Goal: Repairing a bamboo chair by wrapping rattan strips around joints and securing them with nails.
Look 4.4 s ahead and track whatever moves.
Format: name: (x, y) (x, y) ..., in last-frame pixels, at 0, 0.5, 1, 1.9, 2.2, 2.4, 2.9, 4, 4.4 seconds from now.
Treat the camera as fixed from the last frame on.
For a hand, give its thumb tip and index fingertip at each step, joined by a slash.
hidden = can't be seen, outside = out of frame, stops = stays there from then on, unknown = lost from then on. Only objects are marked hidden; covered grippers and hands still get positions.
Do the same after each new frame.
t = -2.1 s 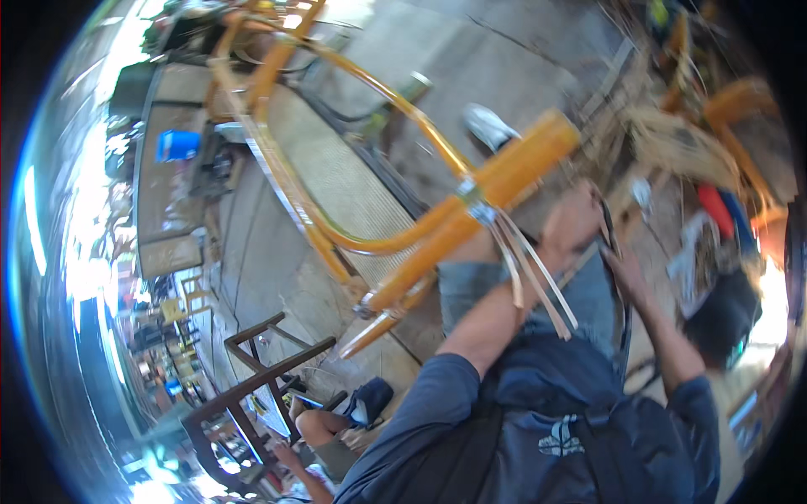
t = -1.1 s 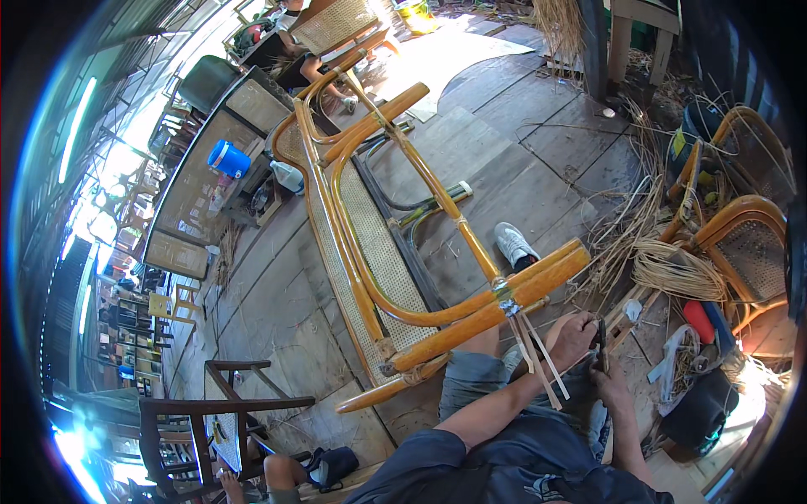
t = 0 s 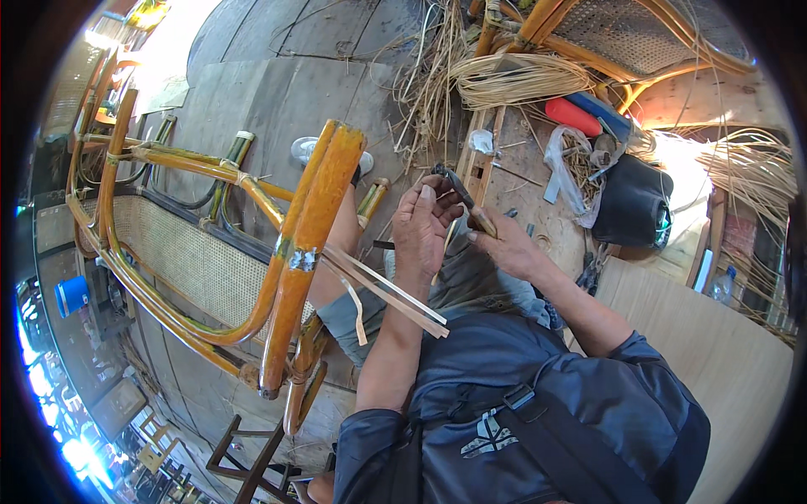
metal pincers: (467, 202) (485, 206) (558, 251) stops
thin glue applicator stick: (517, 176) (517, 176) (517, 176) (517, 176) (512, 174) (514, 172) (512, 166) (347, 249) (344, 249)
rattan binding strip: (353, 300) (353, 300) (353, 300) (353, 293) (343, 312) (343, 305) (355, 306) (351, 304) (336, 301)
left hand: (428, 187)/(435, 179) (436, 190)/(438, 191) (449, 275)/(448, 270) (371, 303)/(359, 295) (347, 321)/(338, 314) (340, 321)/(330, 316) (351, 316)/(340, 313) (352, 319)/(342, 316) unknown
right hand: (469, 236)/(469, 223) (485, 230)/(495, 213) (487, 262)/(481, 246) (472, 238)/(464, 234) (531, 203)/(528, 198) (535, 190)/(534, 184) (528, 181)/(522, 172) (375, 254)/(363, 244) (373, 255)/(363, 241)

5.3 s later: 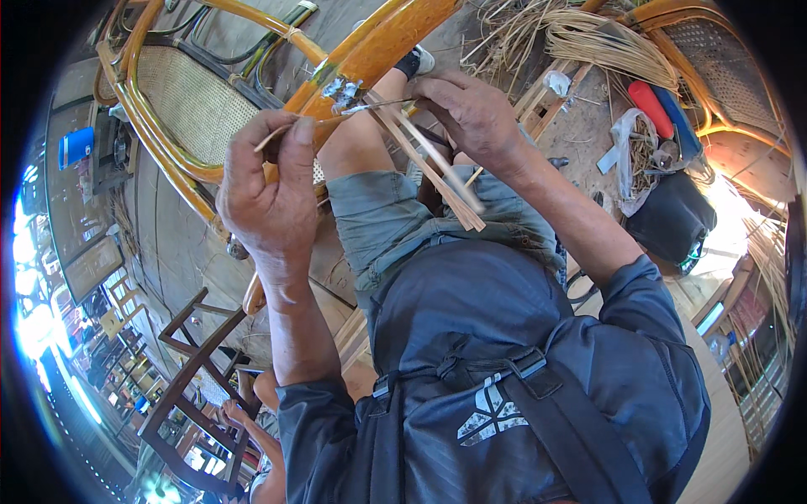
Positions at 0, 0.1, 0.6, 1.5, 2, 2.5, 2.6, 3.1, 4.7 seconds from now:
orange bamboo bench chair with cane back: (202, 107) (202, 107) (202, 107) (202, 107) (202, 107) (144, 161) (119, 178) (143, 195) (159, 152)
thin glue applicator stick: (382, 103) (378, 102) (536, 78) (579, 99) hidden hidden hidden hidden hidden
rattan binding strip: (318, 121) (317, 117) (314, 98) (325, 83) (353, 95) (346, 85) (352, 87) (347, 104) (360, 90)
left hand: (299, 128)/(282, 116) (292, 117)/(277, 109) (279, 79)/(271, 77) (294, 53)/(291, 61) (320, 72)/(314, 82) (324, 63)/(325, 75) (328, 65)/(329, 77) (295, 70)/(295, 73) (358, 79)/(333, 65)
right hand: (428, 107)/(414, 92) (425, 102)/(414, 88) (551, 108)/(552, 97) (591, 115)/(590, 108) (603, 131)/(603, 122) (431, 29)/(418, 14) (375, 60)/(357, 48) (335, 87)/(323, 84) (350, 94)/(335, 89)

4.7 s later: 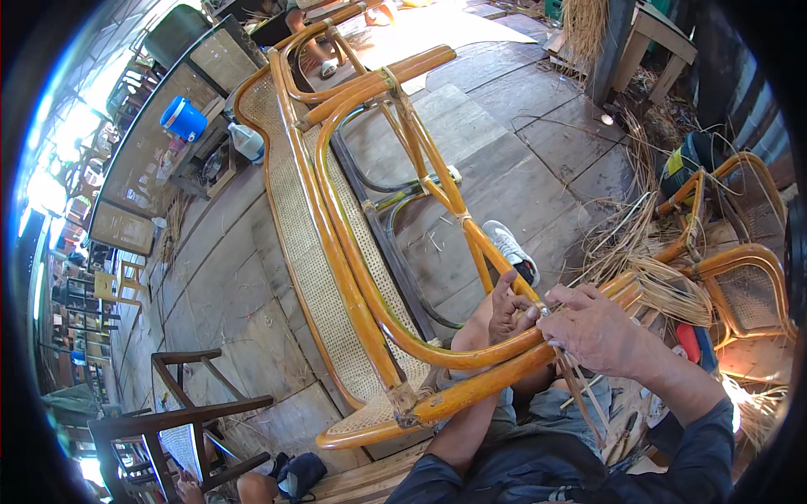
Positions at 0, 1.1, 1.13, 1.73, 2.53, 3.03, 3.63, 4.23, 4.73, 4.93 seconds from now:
orange bamboo bench chair with cane back: (366, 277) (357, 273) (357, 274) (367, 274) (412, 335) stops
rattan binding strip: (550, 330) (562, 342) (561, 340) (582, 331) (568, 340) (572, 338) (563, 337) (566, 342) stops
left hand: (532, 308)/(521, 287) (539, 314)/(534, 323) (540, 313)/(537, 321) (558, 310)/(552, 313) (543, 320)/(538, 323) (550, 328)/(541, 324) (541, 324)/(534, 323) (540, 325)/(532, 322) (536, 327)/(531, 324) (532, 329)/(527, 326)
right hand: (561, 342)/(556, 335) (568, 330)/(565, 318) (575, 318)/(573, 306) (603, 267)/(600, 260) (549, 301)/(547, 298) (548, 312)/(547, 310) (549, 320)/(542, 316) (549, 324)/(530, 322) (559, 320)/(534, 316) (558, 316)/(539, 312)

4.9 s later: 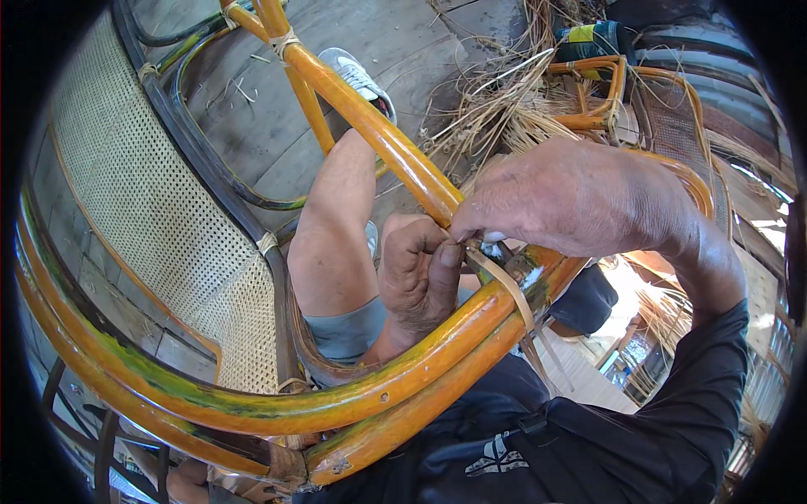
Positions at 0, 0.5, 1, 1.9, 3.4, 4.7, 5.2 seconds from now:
ball-peen hammer: hidden hidden (510, 290) (559, 181) (545, 161) (521, 227) (523, 229)
rattan binding strip: (504, 278) (399, 308) (432, 299) (505, 268) (510, 268) stops
left hand: (441, 248)/(429, 240) (439, 239)/(432, 231) (388, 243)/(378, 232) (457, 237)/(438, 231) (458, 242)/(444, 233) (444, 237)/(454, 198) (439, 233)/(453, 194)
right hand: (501, 236)/(463, 229) (594, 243)/(592, 235) (509, 311)/(512, 302) (647, 245)/(641, 181) (644, 232)/(625, 172) (644, 244)/(609, 178) (628, 264)/(605, 193)

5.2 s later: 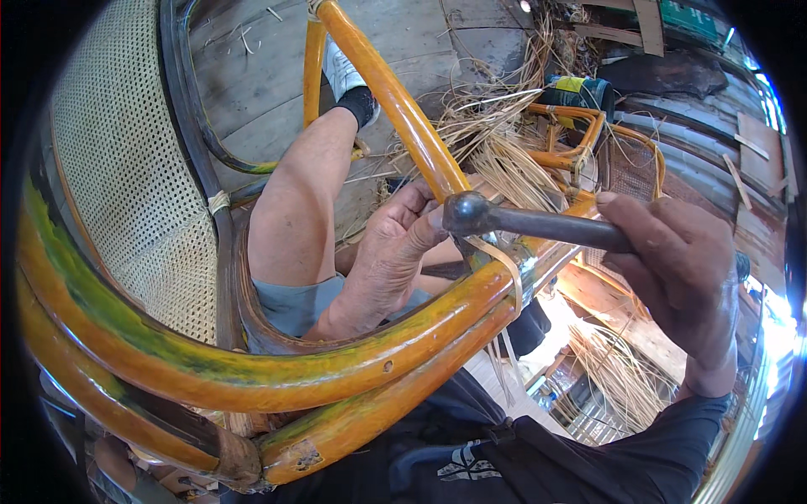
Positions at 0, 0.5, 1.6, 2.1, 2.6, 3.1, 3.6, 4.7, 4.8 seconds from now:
orange bamboo bench chair with cane back: (195, 296) (195, 296) (195, 296) (195, 296) (195, 296) (195, 296) (195, 296) (195, 296) (141, 125)
ball-peen hammer: (536, 224) (583, 221) (551, 283) (534, 219) (564, 187) (538, 214) (614, 161) (467, 293) (468, 291)
rattan binding strip: (504, 260) (527, 270) (497, 250) (505, 256) (508, 257) (514, 256) (503, 261) (506, 291) (506, 291)
left hand: (449, 213)/(458, 184) (457, 211)/(463, 182) (449, 208)/(459, 188) (447, 207)/(458, 186) (449, 212)/(461, 186) (451, 213)/(462, 186) (444, 214)/(457, 188) (465, 360)/(498, 283) (459, 348)/(497, 256)
right hand: (620, 270)/(616, 206) (642, 272)/(643, 208) (620, 284)/(626, 219) (623, 255)/(617, 197) (626, 242)/(623, 185) (623, 257)/(616, 197) (661, 224)/(660, 182) (458, 303)/(458, 305) (458, 302)/(457, 304)

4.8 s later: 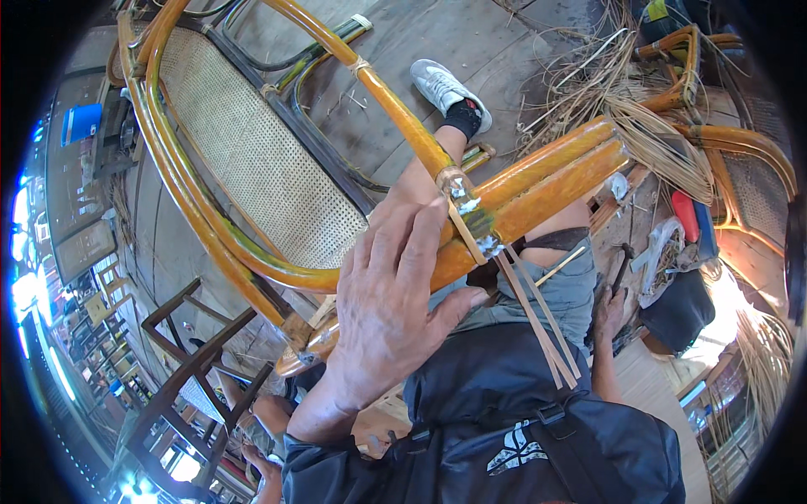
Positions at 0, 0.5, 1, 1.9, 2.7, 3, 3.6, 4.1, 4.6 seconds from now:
orange bamboo bench chair with cane back: (277, 189) (271, 188) (265, 188) (256, 154) (254, 150) (248, 129) (273, 112) (287, 115) (280, 184)
left hand: (466, 294)/(440, 208) (469, 280)/(449, 195) (465, 270)/(447, 192) (470, 232)/(432, 180) (471, 236)/(412, 188) (466, 233)/(409, 187) (468, 243)/(409, 195) (467, 250)/(418, 201) (452, 243)/(453, 230)
right hand: (608, 287)/(610, 290) (608, 285)/(610, 290) (606, 283)/(608, 287) (602, 281)/(607, 277) (601, 283)/(604, 283) (595, 290)/(600, 290) (595, 300)/(605, 299) (611, 291)/(614, 286) (611, 294)/(607, 301)

